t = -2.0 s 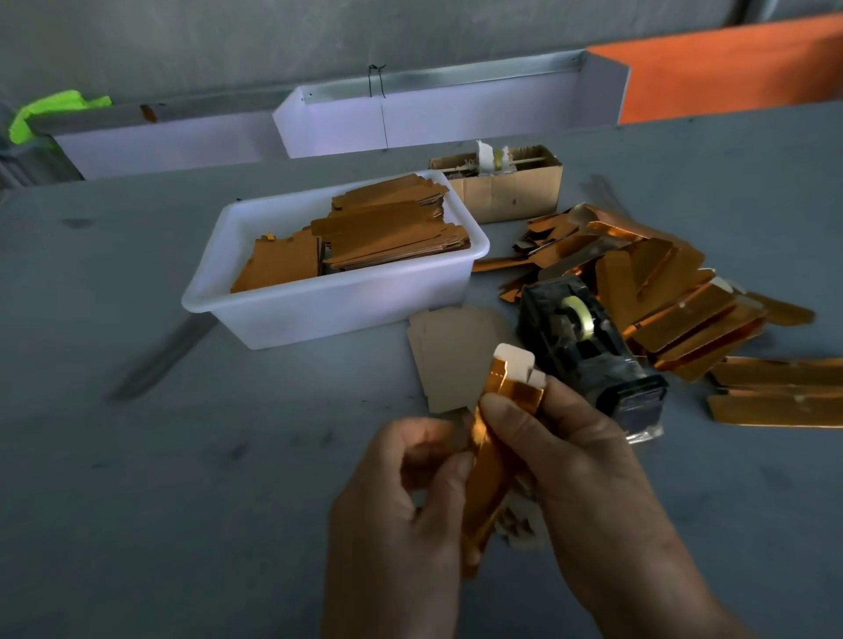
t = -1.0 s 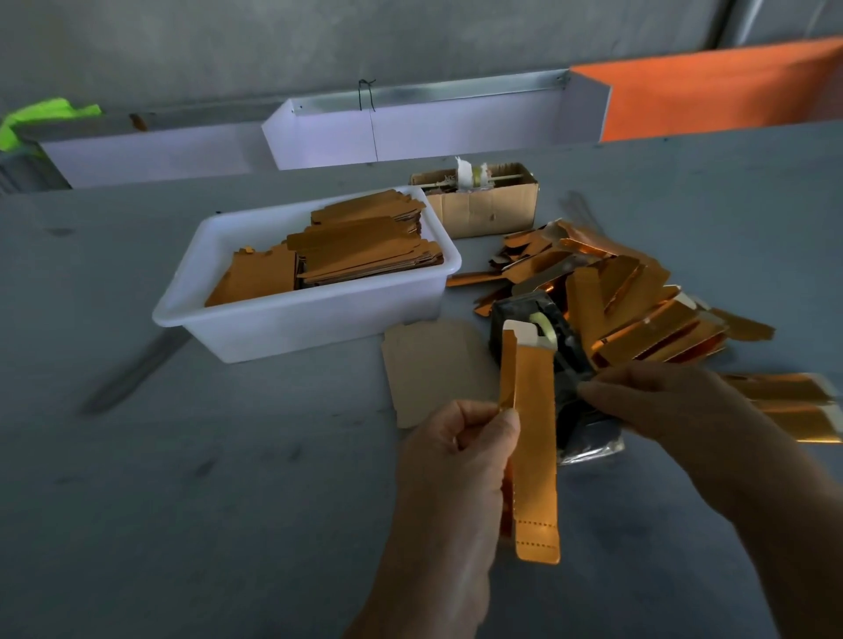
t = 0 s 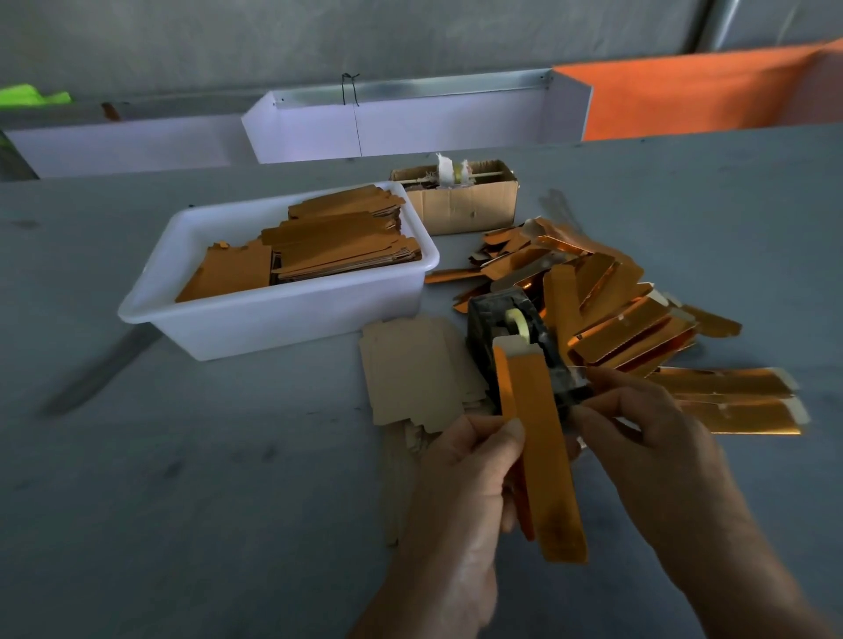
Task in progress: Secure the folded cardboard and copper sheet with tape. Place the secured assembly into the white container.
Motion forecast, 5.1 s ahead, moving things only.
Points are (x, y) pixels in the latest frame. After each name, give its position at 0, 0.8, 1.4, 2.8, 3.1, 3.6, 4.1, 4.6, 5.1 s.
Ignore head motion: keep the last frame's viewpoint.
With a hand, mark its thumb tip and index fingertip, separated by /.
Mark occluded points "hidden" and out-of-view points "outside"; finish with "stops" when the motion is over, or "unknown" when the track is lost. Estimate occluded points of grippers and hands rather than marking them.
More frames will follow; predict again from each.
copper-foil cardboard sleeve: (540, 448) (562, 400) (538, 448) (529, 408) (521, 454) (638, 324) (634, 327) (628, 332) (628, 332)
copper-foil cardboard sleeve: (416, 370) (416, 370) (416, 370) (416, 370) (416, 370) (413, 370) (387, 376) (404, 387) (410, 396)
left hand: (515, 417)/(532, 433) (548, 384)/(550, 399) (537, 414)/(544, 426) (513, 432)/(495, 404) (498, 436)/(493, 422) (411, 369)/(374, 402) (358, 371)/(368, 389) (363, 399)/(385, 388) (379, 373)/(395, 414)
right hand: (571, 410)/(568, 430) (569, 412)/(568, 425) (547, 481)/(525, 449) (519, 476)/(520, 412) (519, 455)/(488, 428) (623, 313)/(663, 308) (552, 344)/(563, 315) (459, 415)/(430, 403) (463, 419)/(436, 409)

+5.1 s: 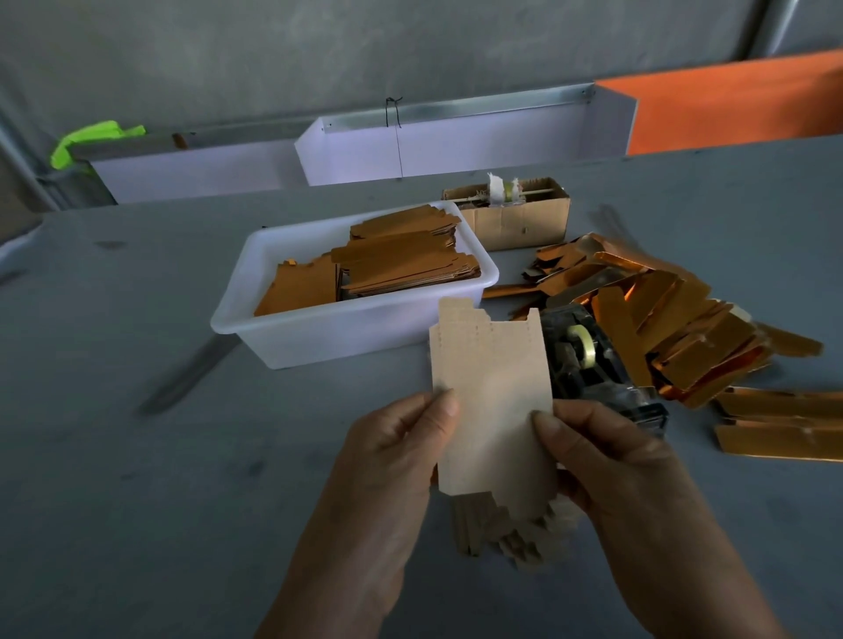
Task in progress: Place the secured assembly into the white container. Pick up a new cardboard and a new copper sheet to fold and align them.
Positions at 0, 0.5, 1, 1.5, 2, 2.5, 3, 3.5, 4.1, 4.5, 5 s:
copper-foil cardboard sleeve: (493, 407) (506, 413) (498, 422) (489, 423) (479, 471) (466, 443) (460, 436) (465, 424) (522, 495) (518, 491) (537, 459)
left hand: (465, 384)/(471, 424) (466, 393)/(473, 424) (496, 427)/(501, 413) (489, 401)/(495, 416) (504, 439)/(513, 397) (474, 426)/(466, 393) (475, 423)/(474, 413) (481, 409)/(500, 439) (527, 459)/(528, 443) (508, 447)/(505, 451) (525, 527)/(518, 489)
right hand: (544, 431)/(513, 421) (558, 440)/(528, 436) (537, 440)/(528, 442) (523, 446)/(520, 418) (501, 421)/(497, 382) (507, 422)/(504, 419) (484, 465)/(499, 458) (442, 518)/(466, 391) (526, 429)/(501, 441) (524, 447)/(498, 440) (504, 447)/(496, 457)

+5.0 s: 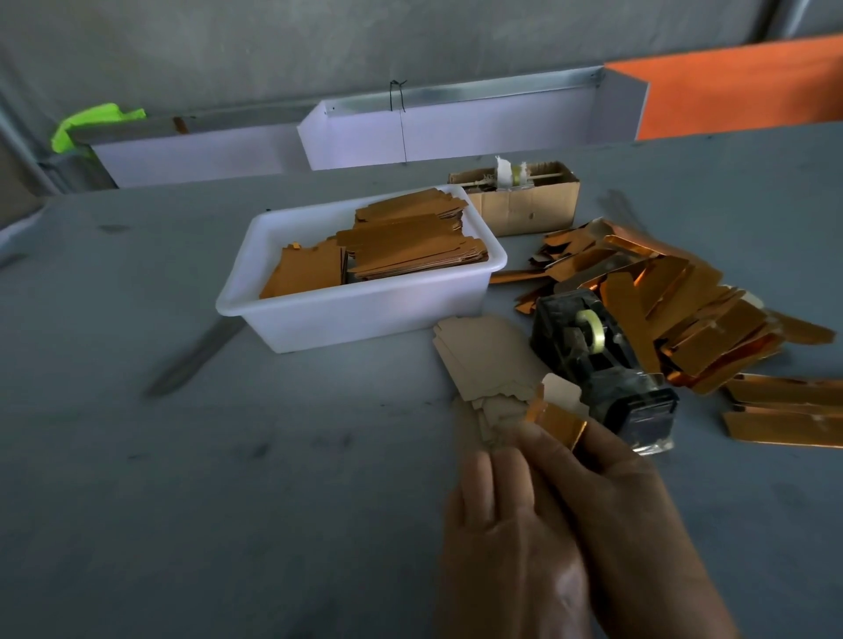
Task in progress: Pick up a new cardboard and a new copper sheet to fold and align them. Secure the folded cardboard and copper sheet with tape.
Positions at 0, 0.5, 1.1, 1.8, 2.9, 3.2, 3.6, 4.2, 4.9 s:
copper-foil cardboard sleeve: (547, 441) (572, 488) (640, 401) (639, 402) (613, 417) (610, 425) (614, 430) (615, 406) (581, 435)
left hand: (533, 509)/(525, 472) (546, 461)/(563, 467) (598, 393)/(615, 405) (610, 396)/(620, 403) (604, 409)/(611, 413) (596, 417)/(604, 414) (599, 420)/(616, 422) (587, 410)/(605, 430) (557, 431)/(574, 441)
right hand: (513, 429)/(505, 440) (584, 399)/(565, 412) (622, 382)/(621, 393) (648, 409)/(649, 422) (686, 462)/(642, 437) (638, 443)/(585, 404) (593, 429)/(609, 311) (585, 419)/(597, 341) (579, 433)/(548, 415)

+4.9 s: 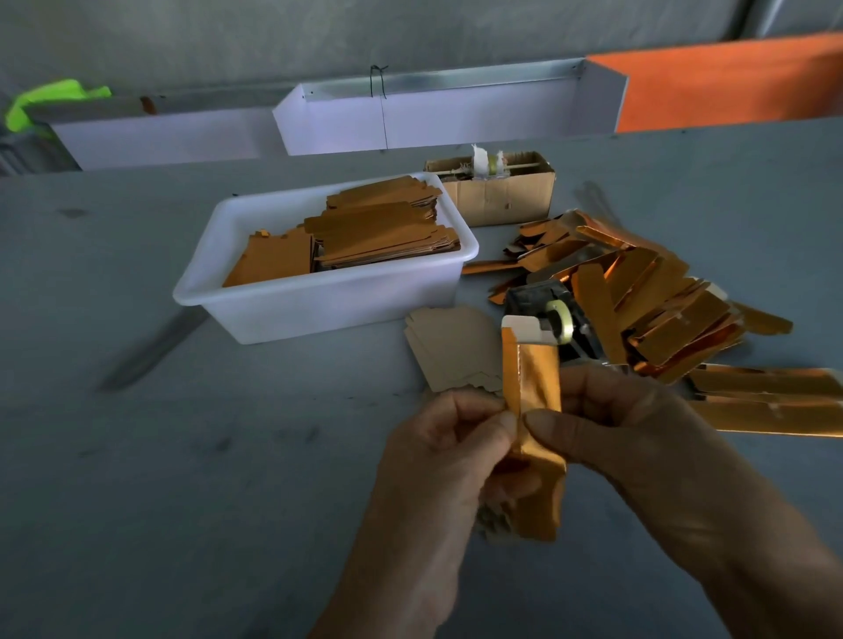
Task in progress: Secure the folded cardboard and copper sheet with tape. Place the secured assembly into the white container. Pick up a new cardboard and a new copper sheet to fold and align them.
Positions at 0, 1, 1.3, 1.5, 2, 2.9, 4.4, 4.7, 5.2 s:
copper-foil cardboard sleeve: (535, 426) (652, 294) stops
copper-foil cardboard sleeve: (454, 349) (468, 348) (467, 350) (456, 357) (444, 379) (455, 375) (460, 374) (456, 381) (448, 379)
left hand: (520, 422)/(535, 431) (446, 343)/(429, 392) (444, 349)/(427, 369) (419, 374)/(416, 379) (410, 395)/(411, 398) (428, 378)/(423, 387) (426, 373)/(432, 384) (419, 384)/(425, 396) (412, 391)/(418, 403)
right hand: (539, 424)/(510, 406) (532, 360)/(524, 326) (527, 379)/(519, 352) (532, 385)/(524, 358) (473, 405)/(484, 363) (454, 407)/(498, 324) (484, 388)/(480, 352) (480, 387)/(483, 343) (473, 398)/(475, 345)

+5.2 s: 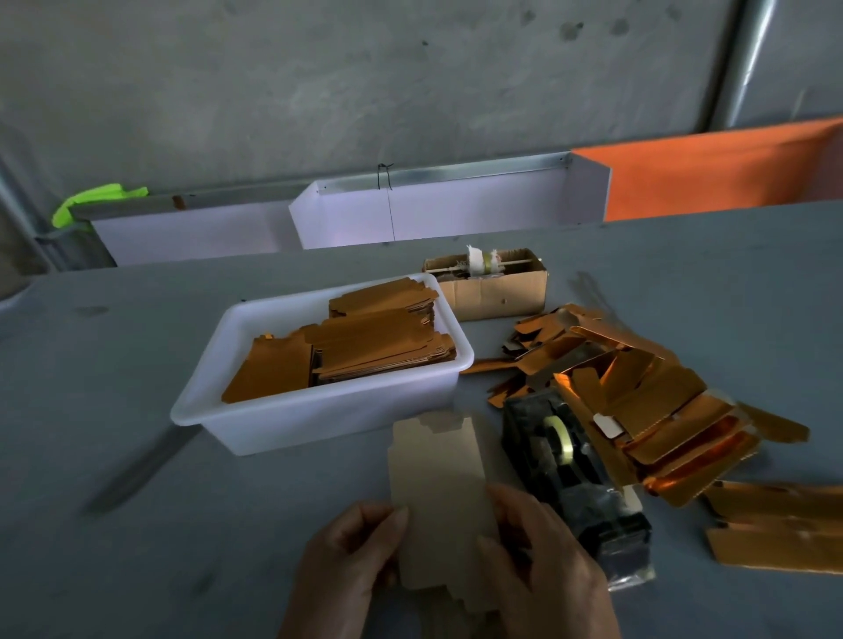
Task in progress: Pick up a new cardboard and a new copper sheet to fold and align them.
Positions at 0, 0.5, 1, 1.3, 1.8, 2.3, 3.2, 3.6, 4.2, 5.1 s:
copper-foil cardboard sleeve: (443, 511) (442, 506) (444, 508) (451, 510) (452, 497) (458, 497) (471, 512) (478, 515) (453, 554) (431, 549)
left hand: (406, 519)/(412, 536) (409, 519)/(412, 545) (432, 532)/(413, 522) (414, 509)/(422, 520) (451, 515)/(460, 497) (467, 498)/(468, 490) (437, 495)/(460, 516) (429, 491)/(440, 535) (440, 502)/(436, 487) (438, 548)/(442, 506)
right hand: (470, 533)/(469, 473) (466, 524)/(483, 465) (473, 517)/(487, 489) (484, 527)/(492, 522) (495, 517)/(491, 519) (500, 522)/(497, 519) (514, 534)/(508, 529) (515, 538)/(512, 538) (477, 494)/(471, 515) (457, 522)/(471, 537)

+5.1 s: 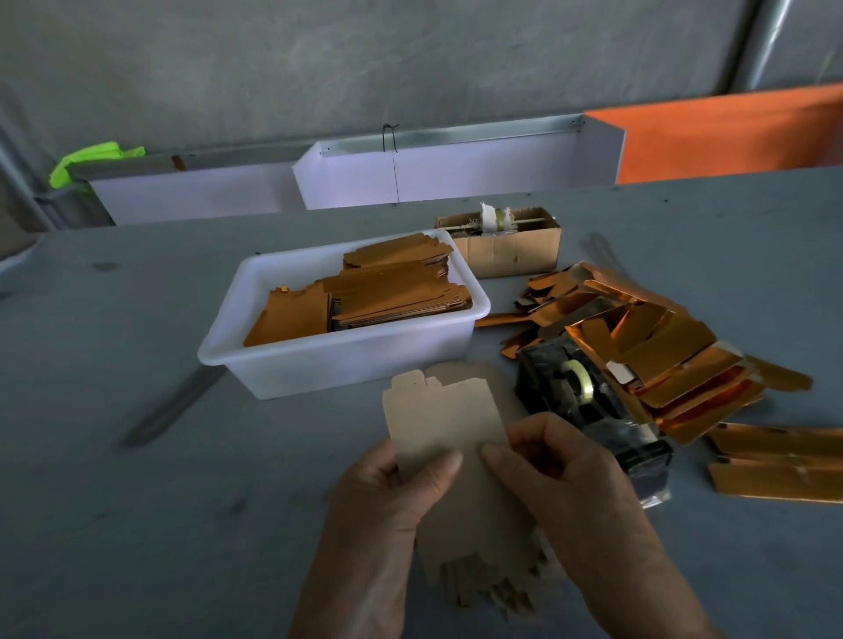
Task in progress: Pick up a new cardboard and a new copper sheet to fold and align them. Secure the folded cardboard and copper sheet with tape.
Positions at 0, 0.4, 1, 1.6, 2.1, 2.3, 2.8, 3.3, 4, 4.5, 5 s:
copper-foil cardboard sleeve: (457, 468) (452, 463) (448, 459) (508, 506) (518, 493) (529, 469) (558, 551) (644, 581) (652, 558) (669, 557) (674, 557)
left hand: (465, 465)/(467, 432) (460, 456)/(472, 441) (457, 445)/(486, 431) (496, 462)/(490, 467) (498, 492)/(512, 476) (483, 506)/(478, 500) (556, 547)/(545, 525) (622, 544)/(618, 548) (606, 553)/(636, 526) (608, 515)/(640, 479) (613, 519)/(650, 470)
right hand: (481, 446)/(494, 459) (472, 461)/(469, 438) (444, 478)/(458, 394) (503, 440)/(483, 422) (494, 462)/(485, 463) (509, 452)/(491, 492) (550, 493)/(521, 461) (645, 436)/(633, 441) (627, 425)/(615, 434) (653, 469)/(653, 477) (647, 466)/(649, 471)

